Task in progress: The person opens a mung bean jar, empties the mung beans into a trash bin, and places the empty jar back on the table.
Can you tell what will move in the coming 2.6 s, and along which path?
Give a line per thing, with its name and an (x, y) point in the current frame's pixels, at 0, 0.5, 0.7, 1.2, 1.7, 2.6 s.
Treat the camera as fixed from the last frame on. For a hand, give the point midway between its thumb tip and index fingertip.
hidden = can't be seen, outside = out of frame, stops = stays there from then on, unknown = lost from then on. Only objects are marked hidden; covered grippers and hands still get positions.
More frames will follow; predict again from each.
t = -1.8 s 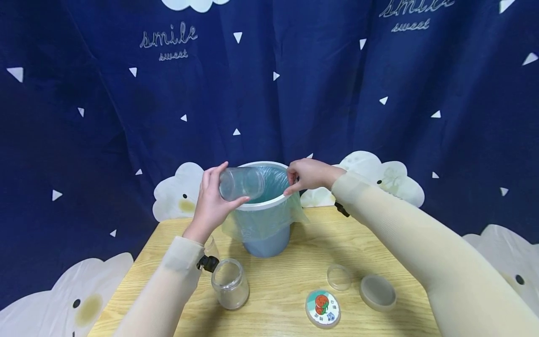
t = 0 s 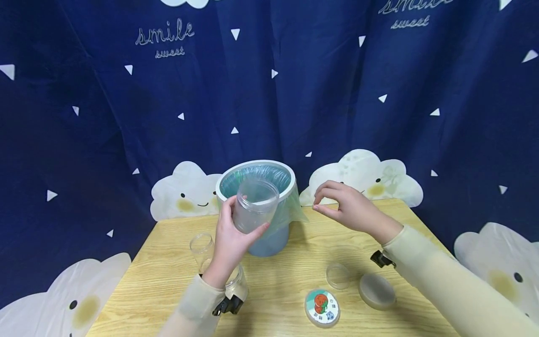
clear plastic mung bean jar: (255, 205) (269, 230) (272, 238) (274, 255) (279, 274) (280, 286)
left hand: (258, 211) (273, 234) (276, 243) (279, 259) (282, 276) (282, 289)
right hand: (317, 208) (328, 229) (330, 237) (330, 255) (326, 269) (329, 280)

